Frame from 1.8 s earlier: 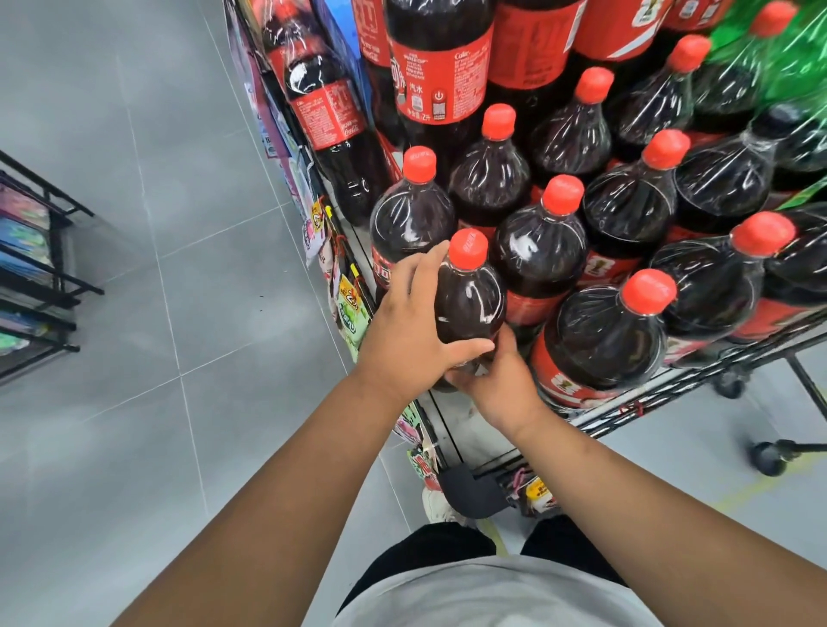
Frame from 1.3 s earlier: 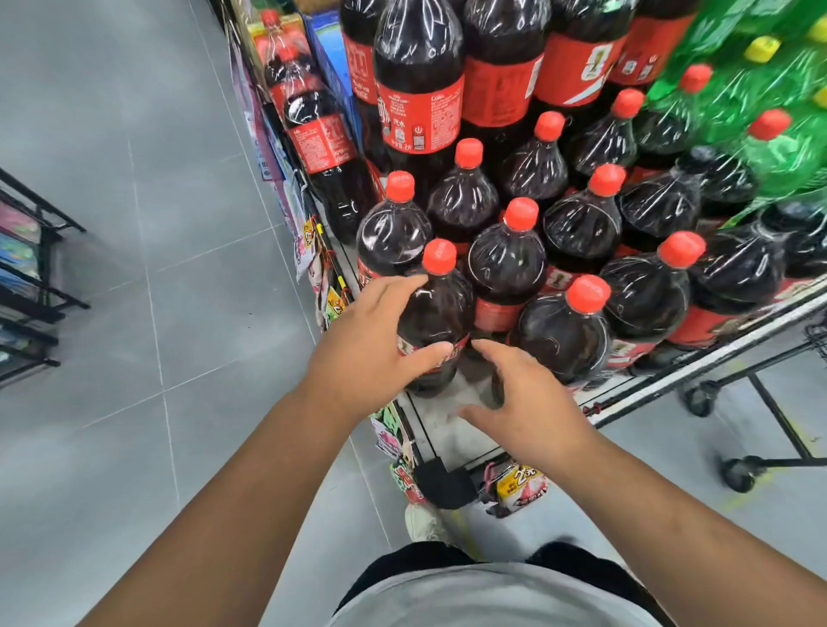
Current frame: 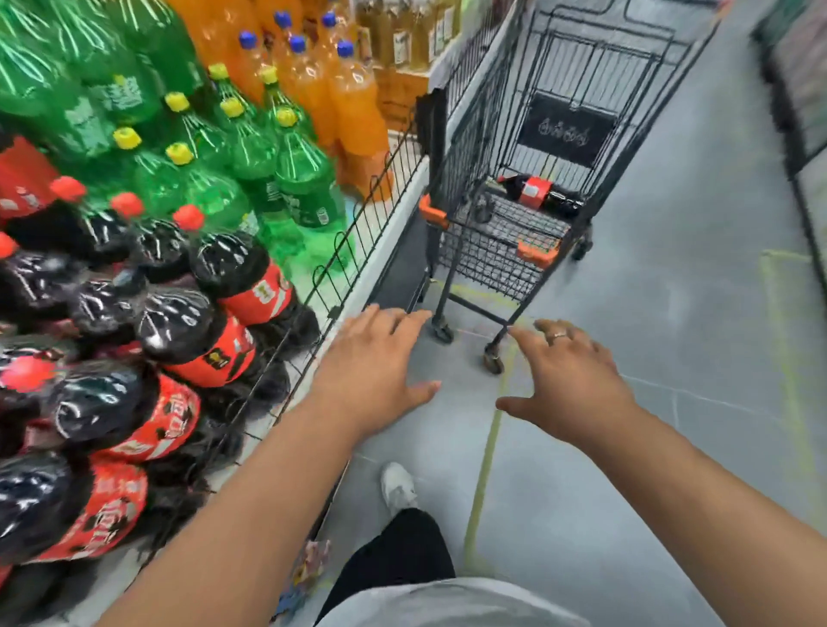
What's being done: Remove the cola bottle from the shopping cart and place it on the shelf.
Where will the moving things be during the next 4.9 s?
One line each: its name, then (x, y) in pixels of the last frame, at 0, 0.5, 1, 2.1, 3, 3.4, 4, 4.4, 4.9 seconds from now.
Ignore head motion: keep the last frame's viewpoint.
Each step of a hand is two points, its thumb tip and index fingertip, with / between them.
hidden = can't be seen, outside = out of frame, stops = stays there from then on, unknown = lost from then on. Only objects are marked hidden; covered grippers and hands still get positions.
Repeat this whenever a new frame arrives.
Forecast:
large cola bottle with red cap: (543, 195) (543, 195) (543, 195) (543, 195) (538, 196) (540, 199) (544, 165) (555, 110) (565, 36)
left hand: (442, 378)/(426, 302) (489, 221)/(492, 177) (540, 157)/(540, 124) (534, 146)/(521, 141) (527, 177)/(508, 193) (529, 177)/(510, 190) (540, 142)/(528, 142) (559, 75)/(538, 79) outside
right hand: (492, 395)/(508, 320) (521, 251)/(550, 206) (563, 183)/(586, 152) (548, 160)/(560, 149) (537, 196)/(544, 189) (535, 196)/(543, 191) (536, 161)/(547, 169) (556, 110)/(555, 119) (573, 51)/(548, 57)

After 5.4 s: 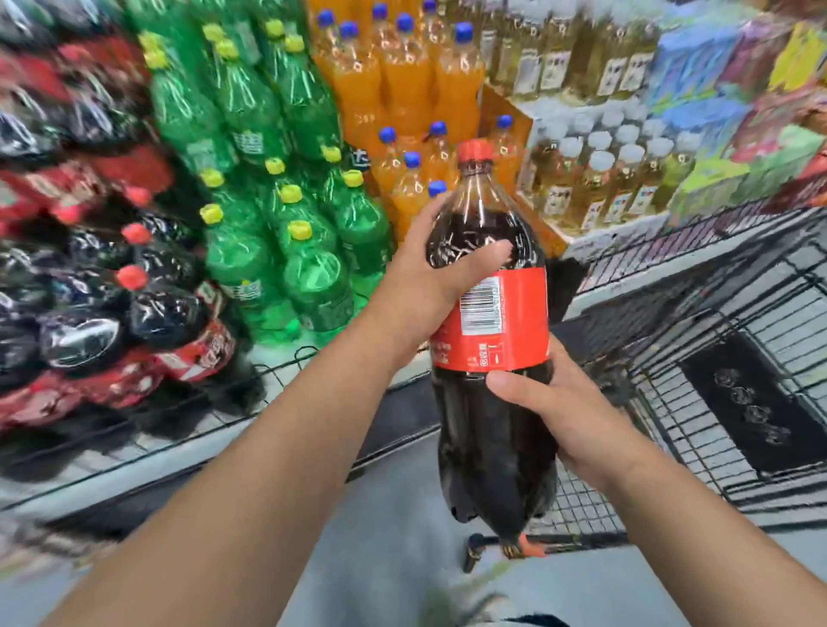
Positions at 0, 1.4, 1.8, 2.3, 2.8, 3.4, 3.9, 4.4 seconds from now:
large cola bottle with red cap: (491, 339) outside outside outside outside outside outside outside
left hand: (510, 263)/(471, 205) outside outside outside outside outside outside outside
right hand: (486, 393)/(492, 328) outside outside outside outside outside outside outside

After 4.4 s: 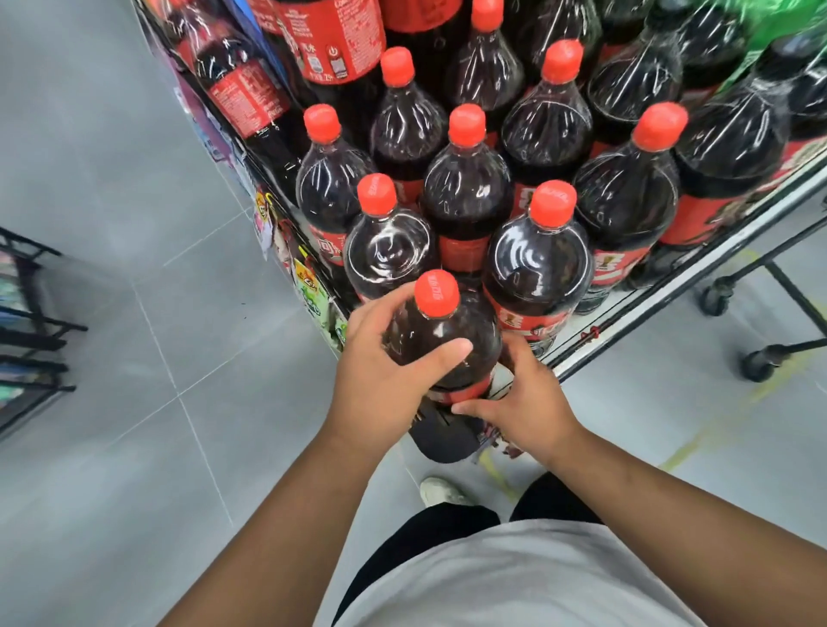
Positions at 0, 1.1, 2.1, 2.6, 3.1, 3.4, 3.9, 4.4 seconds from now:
cola bottle with red label: (253, 109) (253, 109) (253, 109) (253, 109) (253, 109) (253, 109) (248, 87) (252, 93)
left hand: (473, 354)/(439, 284) (445, 423)/(372, 317) outside outside (32, 87)/outside (109, 49)/outside (214, 58)/(230, 46) (212, 75)/(231, 31)
right hand: (453, 414)/(478, 333) (507, 435)/(502, 301) (138, 448)/(95, 273) (81, 321)/(66, 183) (126, 143)/(141, 53) (179, 120)/(196, 33) (212, 112)/(271, 57) (210, 110)/(283, 81)

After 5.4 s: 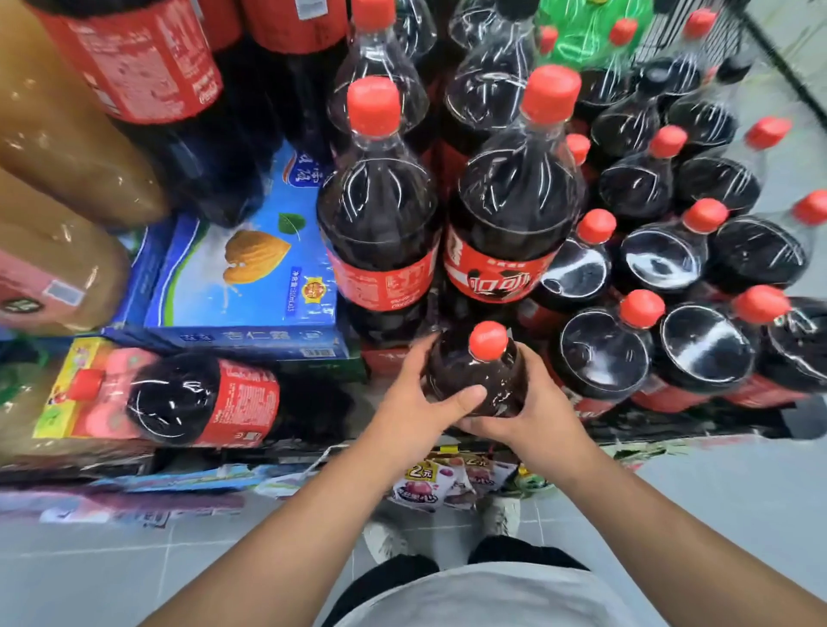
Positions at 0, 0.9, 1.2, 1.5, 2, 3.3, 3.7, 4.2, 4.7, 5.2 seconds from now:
cola bottle with red label: (477, 371) (490, 375) (491, 374) (488, 376) (483, 380) (494, 372) (498, 374) (490, 379) stops
left hand: (485, 399)/(446, 337) (485, 375)/(462, 332) (492, 379)/(465, 329) (476, 385)/(455, 336) (467, 388)/(457, 336) (496, 429)/(465, 330) (487, 430)/(460, 324) (483, 441)/(458, 326) (358, 416)/(340, 324) (217, 470)/(189, 403)
right hand: (458, 431)/(492, 347) (483, 426)/(516, 336) (491, 422)/(533, 333) (500, 424)/(546, 338) (488, 419)/(523, 342) (503, 356)/(507, 333) (495, 367)/(517, 312) (493, 376)/(538, 281) (412, 389)/(417, 318) (272, 455)/(260, 381)

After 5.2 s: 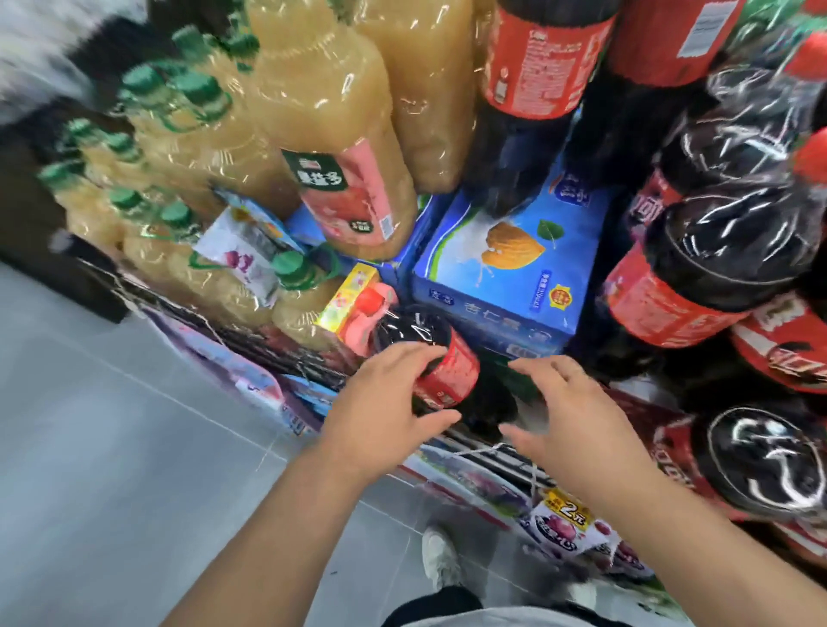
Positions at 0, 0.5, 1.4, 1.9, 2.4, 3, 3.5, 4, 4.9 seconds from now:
cola bottle with red label: (433, 358) (429, 354) (506, 373) (566, 397) (581, 408) (581, 399) (602, 409) (601, 408) (607, 412)
left hand: (460, 415)/(441, 349) (421, 385)/(389, 325) (496, 376)/(481, 332) (561, 399)/(548, 349) (576, 410)/(572, 353) (602, 460)/(589, 350) (633, 473)/(607, 360) (634, 475)/(609, 355) (624, 468)/(629, 365)
right hand: (497, 425)/(507, 357) (430, 399)/(455, 325) (485, 421)/(528, 350) (536, 445)/(596, 381) (572, 468)/(626, 399) (715, 489)/outside (706, 489)/outside (721, 499)/outside (719, 500)/outside

